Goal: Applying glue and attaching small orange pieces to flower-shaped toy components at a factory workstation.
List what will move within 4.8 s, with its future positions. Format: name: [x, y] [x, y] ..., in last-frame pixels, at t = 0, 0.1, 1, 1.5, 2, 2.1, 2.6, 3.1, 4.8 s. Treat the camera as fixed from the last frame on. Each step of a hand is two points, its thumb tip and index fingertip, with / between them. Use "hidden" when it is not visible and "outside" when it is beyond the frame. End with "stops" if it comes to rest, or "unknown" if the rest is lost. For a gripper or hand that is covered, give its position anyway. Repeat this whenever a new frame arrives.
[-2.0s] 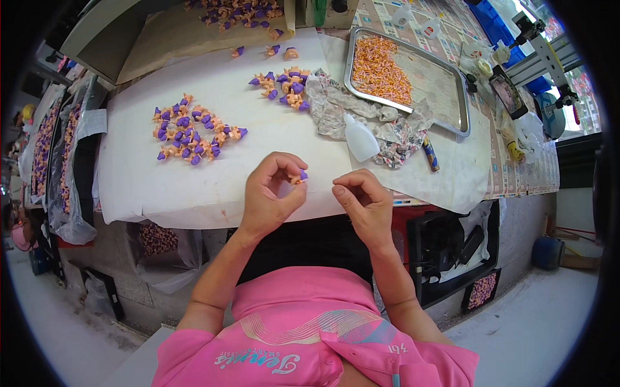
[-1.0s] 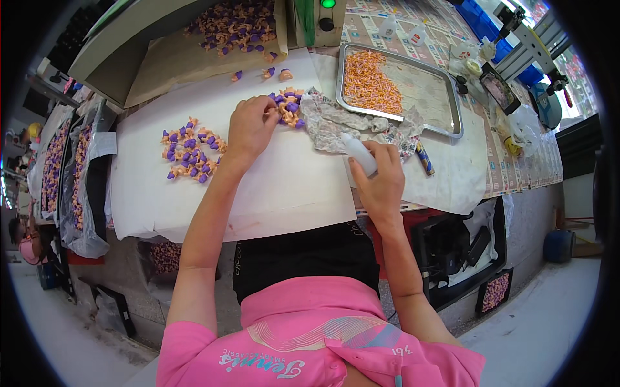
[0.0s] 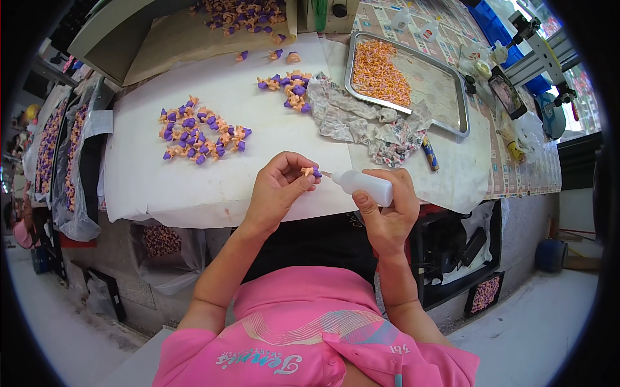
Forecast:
white plastic glue bottle: [366, 187] [366, 187] [375, 182] [359, 142] stops
purple and peach flower toy: [311, 172] [311, 173] [315, 174] [332, 163] [329, 165] [327, 165] [319, 165] [307, 168] [306, 177]
tiny orange piece: hidden hidden hidden hidden hidden hidden [384, 74] [318, 170] [309, 182]
left hand: [315, 177]/[312, 166] [314, 177]/[311, 166] [318, 178]/[317, 167] [336, 167]/[333, 156] [332, 168]/[328, 159] [331, 169]/[327, 159] [323, 171]/[320, 160] [310, 171]/[309, 161] [304, 185]/[304, 175]
right hand: [353, 192]/[368, 176] [351, 193]/[366, 176] [368, 182]/[382, 171] [370, 137]/[384, 131] [390, 77]/[388, 71] [386, 76]/[384, 70] [386, 79]/[388, 76] [325, 173]/[326, 168] [316, 182]/[319, 177]

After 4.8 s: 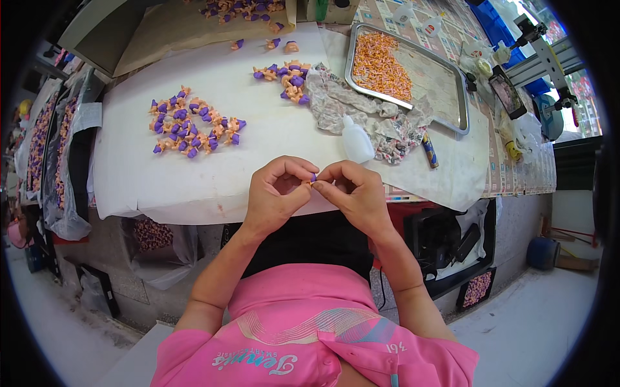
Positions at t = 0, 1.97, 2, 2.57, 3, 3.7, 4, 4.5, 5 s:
white plastic glue bottle: [356, 141] [378, 166] [378, 168] [368, 188] [365, 186] [378, 176] [362, 139] stops
purple and peach flower toy: [310, 179] [242, 151] stops
purple and peach flower toy: hidden [319, 134] [318, 141] [312, 170] [313, 170] [318, 170] [334, 166] [338, 166] [334, 170]
left hand: [308, 187]/[308, 177] [316, 141]/[322, 126] [316, 147]/[321, 131] [319, 177]/[316, 162] [320, 177]/[317, 162] [324, 178]/[322, 163] [340, 174]/[338, 159] [343, 174]/[341, 158] [339, 177]/[336, 162]
right hand: [320, 185]/[323, 179] [383, 177]/[396, 160] [384, 180]/[397, 163] [359, 195]/[376, 177] [356, 192]/[372, 175] [380, 176]/[396, 165] [382, 136]/[399, 132] [412, 83]/[412, 78] [392, 70]/[390, 67]

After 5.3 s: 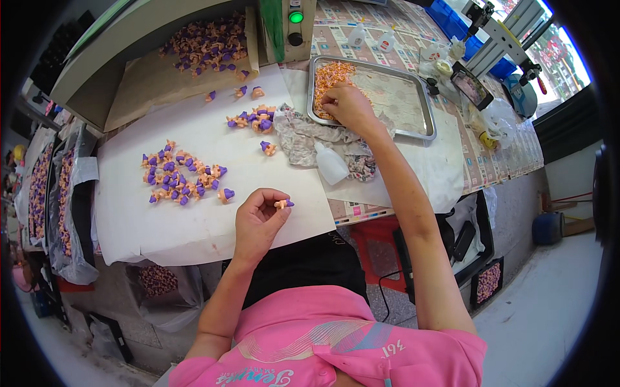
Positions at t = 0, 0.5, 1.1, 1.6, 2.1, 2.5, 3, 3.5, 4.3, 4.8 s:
white plastic glue bottle: [330, 164] [330, 164] [330, 164] [330, 164] [330, 164] [330, 164] [330, 164] [330, 164] [327, 162] [343, 170]
purple and peach flower toy: [284, 204] [280, 203] [283, 205] [286, 209] [287, 213] [288, 213] [288, 216] [284, 215] [247, 182] [225, 163]
purple and peach flower toy: [267, 148] [267, 148] [267, 148] [267, 148] [267, 148] [267, 148] [267, 148] [267, 148] [267, 148] [271, 168]
tiny orange piece: [324, 104] [297, 149] [269, 208] [272, 212] [270, 216] [270, 217] [269, 221] [272, 218] hidden hidden
left hand: [289, 208]/[285, 197] [275, 207]/[271, 197] [269, 211]/[268, 202] [271, 216]/[271, 205] [268, 218]/[269, 209] [266, 220]/[268, 210] [266, 224]/[269, 215] [268, 222]/[269, 212] [251, 162]/[255, 150] [264, 177]/[266, 167]
right hand: [327, 106]/[327, 103] [303, 151]/[305, 146] [278, 208]/[273, 204] [281, 213]/[277, 208] [276, 217]/[277, 211] [275, 218]/[277, 214] [275, 222]/[278, 217] [278, 218]/[279, 213] [319, 172]/[329, 155] [327, 181]/[339, 165]

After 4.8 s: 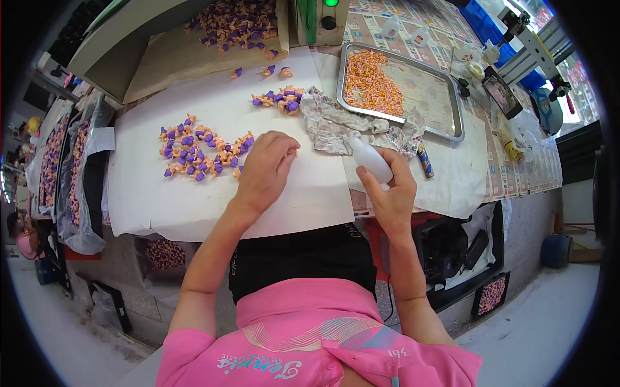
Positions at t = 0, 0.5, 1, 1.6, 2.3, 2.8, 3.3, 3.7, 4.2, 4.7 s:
white plastic glue bottle: [371, 161] [359, 202] [356, 201] [365, 198] [339, 151] [354, 149] stops
purple and peach flower toy: [294, 150] [302, 184] [303, 185] [304, 186] [299, 192] [329, 184] [334, 190] [329, 187] [309, 178] [301, 189]
tiny orange piece: hidden hidden hidden hidden hidden hidden [511, 126] [486, 207] [415, 241] [388, 238]
left hand: [294, 157]/[297, 147] [294, 193]/[291, 180] unknown
right hand: [361, 169]/[375, 154] [333, 213]/[348, 194] [331, 212]/[345, 194] [342, 204]/[356, 189] [412, 143]/[421, 136] [465, 105]/[464, 100] [513, 134]/[509, 131] [490, 217]/[485, 206] [424, 254]/[419, 238] [392, 249]/[393, 241]

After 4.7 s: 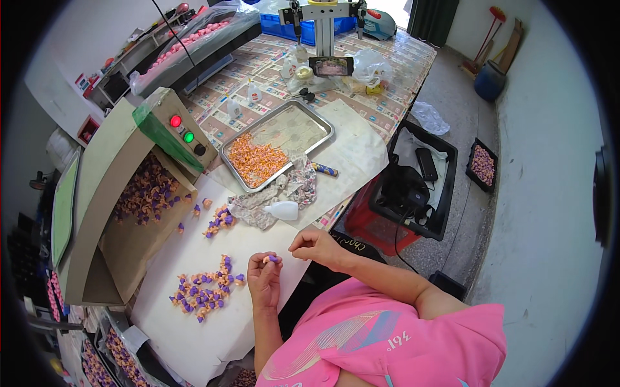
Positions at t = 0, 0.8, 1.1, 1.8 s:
purple and peach flower toy: [272, 259] [288, 260] [280, 233] [247, 249]
tiny orange piece: [290, 253] [293, 252] [287, 228] [254, 246]
left hand: [270, 262]/[263, 255] [290, 263]/[285, 259] [281, 236]/[275, 231] [249, 249]/[244, 246]
right hand: [294, 254]/[293, 251] [297, 251]/[295, 249] [289, 223]/[288, 222] [255, 244]/[257, 244]

